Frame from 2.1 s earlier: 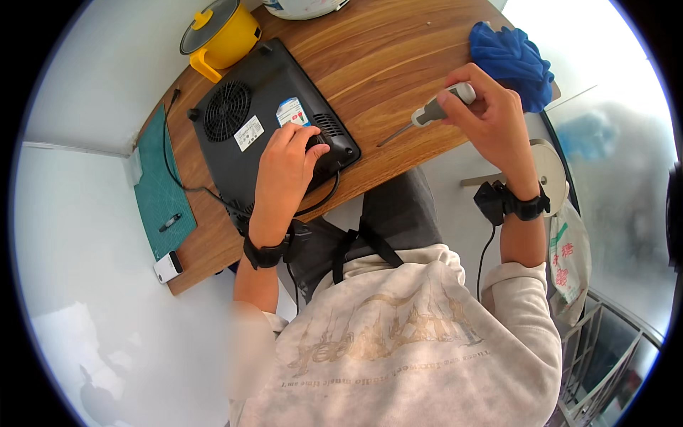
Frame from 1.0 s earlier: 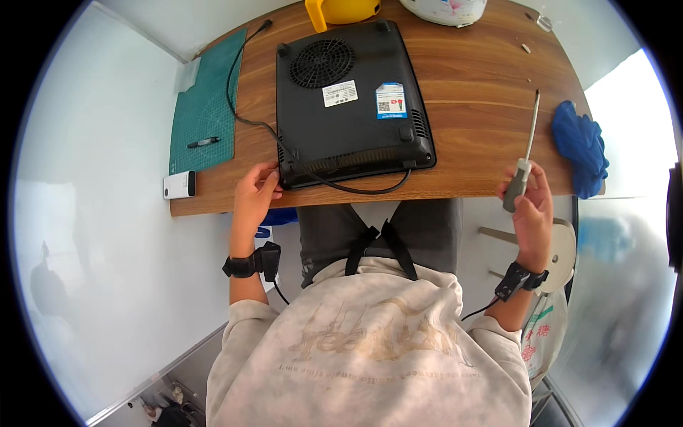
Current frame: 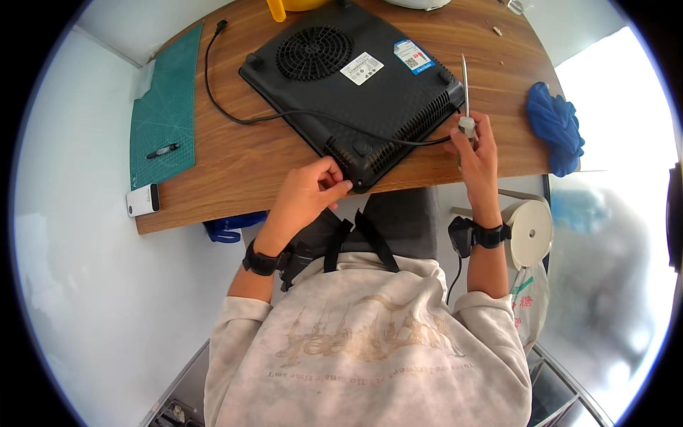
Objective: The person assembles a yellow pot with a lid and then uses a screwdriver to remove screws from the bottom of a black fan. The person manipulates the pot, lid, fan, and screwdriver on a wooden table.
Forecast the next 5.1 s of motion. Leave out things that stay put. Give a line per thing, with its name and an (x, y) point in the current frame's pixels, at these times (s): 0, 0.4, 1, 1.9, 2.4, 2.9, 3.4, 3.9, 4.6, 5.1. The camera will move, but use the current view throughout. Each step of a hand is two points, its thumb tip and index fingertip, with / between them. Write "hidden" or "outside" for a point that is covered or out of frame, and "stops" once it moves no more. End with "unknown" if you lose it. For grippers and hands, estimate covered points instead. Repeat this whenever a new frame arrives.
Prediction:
black appliance with fan grille: (353, 89) (355, 88) (352, 87) (338, 85) stops
gray and white screwdriver: (467, 122) (457, 119) (451, 110) (435, 77) (481, 102) (487, 161) (475, 160) (467, 158) (440, 160) (432, 160)
left hand: (346, 187)/(336, 184) (322, 162)/(327, 140) (336, 165)/(352, 128) (380, 121)/(377, 102) (394, 99)/(396, 76) (391, 99)/(399, 75) (395, 98)/(398, 75) stops
right hand: (452, 128)/(457, 118) (448, 126)/(455, 113) (448, 122)/(450, 104) (436, 89)/(433, 71) (485, 116)/(490, 96) (508, 176)/(506, 154) (495, 173)/(489, 153) (488, 170)/(480, 150) (468, 181)/(460, 160) (475, 183)/(442, 150)

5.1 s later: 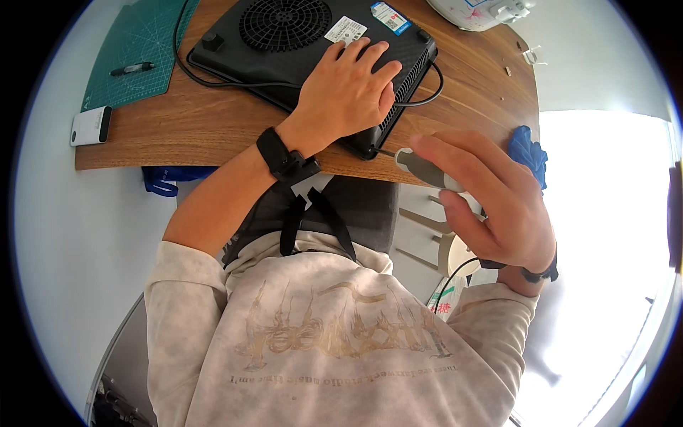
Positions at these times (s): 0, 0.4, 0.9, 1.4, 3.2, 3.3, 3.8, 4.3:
gray and white screwdriver: (407, 160) (417, 156) (411, 135) (400, 133) (425, 152) (425, 153) (415, 160) (446, 158)
right hand: (443, 197)/(423, 154) (430, 167)/(457, 143) (447, 133)/(433, 97) (423, 142)/(424, 91) (445, 160)/(463, 139) (455, 171)/(460, 143) (423, 189)/(448, 159) (463, 166)/(485, 154)

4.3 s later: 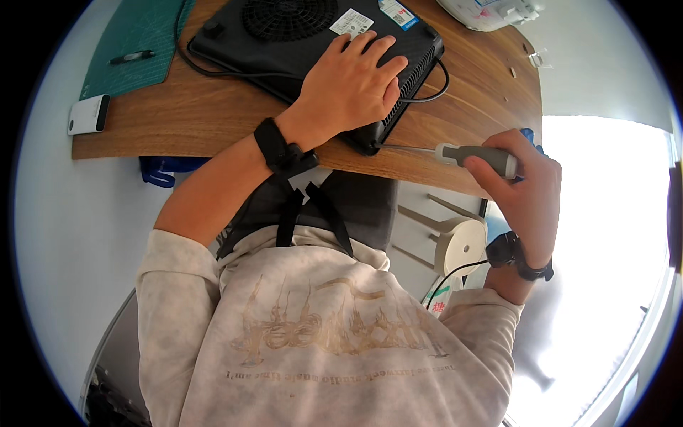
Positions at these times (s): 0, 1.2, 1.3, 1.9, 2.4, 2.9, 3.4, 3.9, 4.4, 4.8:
gray and white screwdriver: (446, 154) (445, 130) (443, 129) (443, 125) (438, 127) (436, 142) (433, 160) (457, 150) (446, 131) (445, 129)
right hand: (464, 163)/(487, 151) (491, 141)/(474, 118) (492, 137)/(472, 115) (486, 135)/(472, 110) (480, 135)/(465, 109) (463, 159)/(465, 130) (438, 156)/(479, 177) (484, 166)/(485, 149) (485, 141)/(473, 123) (483, 138)/(471, 114)

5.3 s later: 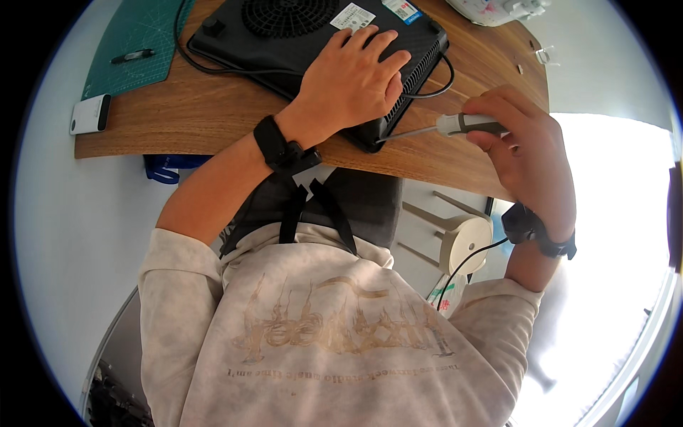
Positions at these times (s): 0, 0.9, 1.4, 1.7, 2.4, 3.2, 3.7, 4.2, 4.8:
gray and white screwdriver: (445, 125) (449, 149) (447, 131) (448, 128) (450, 133) (439, 122) (428, 136) (425, 137) (423, 140)
right hand: (472, 135)/(466, 106) (480, 166)/(480, 140) (481, 144)/(474, 118) (479, 139)/(470, 111) (481, 146)/(474, 115) (480, 130)/(476, 98) (454, 147)/(465, 117) (443, 143)/(455, 114) (439, 141)/(467, 122)

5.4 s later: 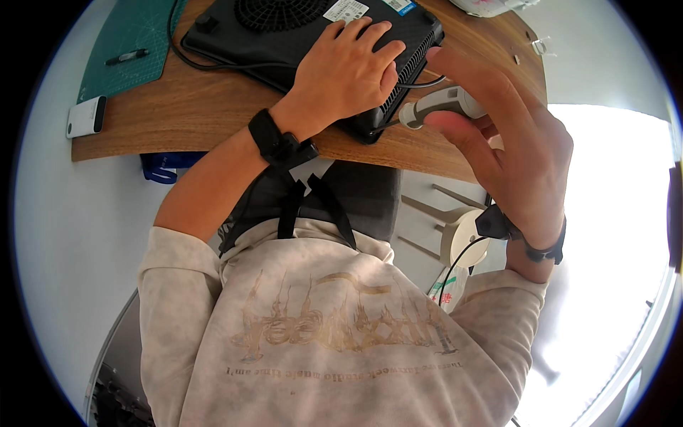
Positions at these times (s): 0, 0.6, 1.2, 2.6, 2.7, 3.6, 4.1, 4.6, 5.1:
gray and white screwdriver: (412, 115) (417, 126) (414, 119) (415, 130) (413, 126) (417, 119) (413, 121) (415, 123) (419, 113)
right hand: (427, 117)/(435, 66) (431, 131)/(450, 98) (437, 116)/(435, 61) (432, 139)/(440, 99) (426, 140)/(439, 93) (414, 136)/(444, 89) (440, 129)/(439, 89) (411, 134)/(460, 108) (421, 127)/(438, 85)

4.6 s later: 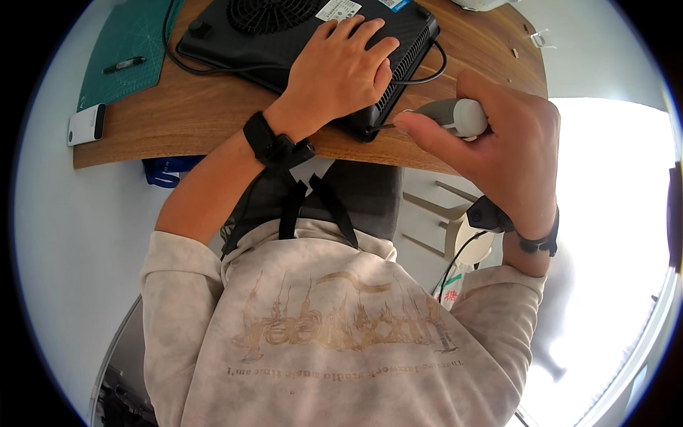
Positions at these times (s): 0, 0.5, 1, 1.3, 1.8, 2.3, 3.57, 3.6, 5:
black appliance with fan grille: (313, 35) (313, 35) (313, 35) (318, 29) (325, 29) (339, 28) (328, 35) (330, 36) (346, 27)
gray and white screwdriver: (410, 120) (413, 108) (429, 124) (481, 143) (454, 176) (452, 180) (417, 145) (418, 143) hidden
left hand: (382, 59)/(389, 39) (381, 59)/(388, 39) (376, 56)/(390, 38) (378, 69)/(389, 46) (338, 123)/(381, 106) (356, 91)/(372, 81) (218, 32)/(213, 23) (219, 32)/(213, 23) (263, 136)/(262, 88)
right hand: (407, 131)/(456, 102) (417, 123)/(431, 80) (441, 123)/(478, 105) (501, 130)/(520, 132) (469, 163)/(485, 165) (467, 162)/(479, 167) (392, 148)/(415, 119) (393, 147)/(417, 120) (464, 66)/(458, 36)

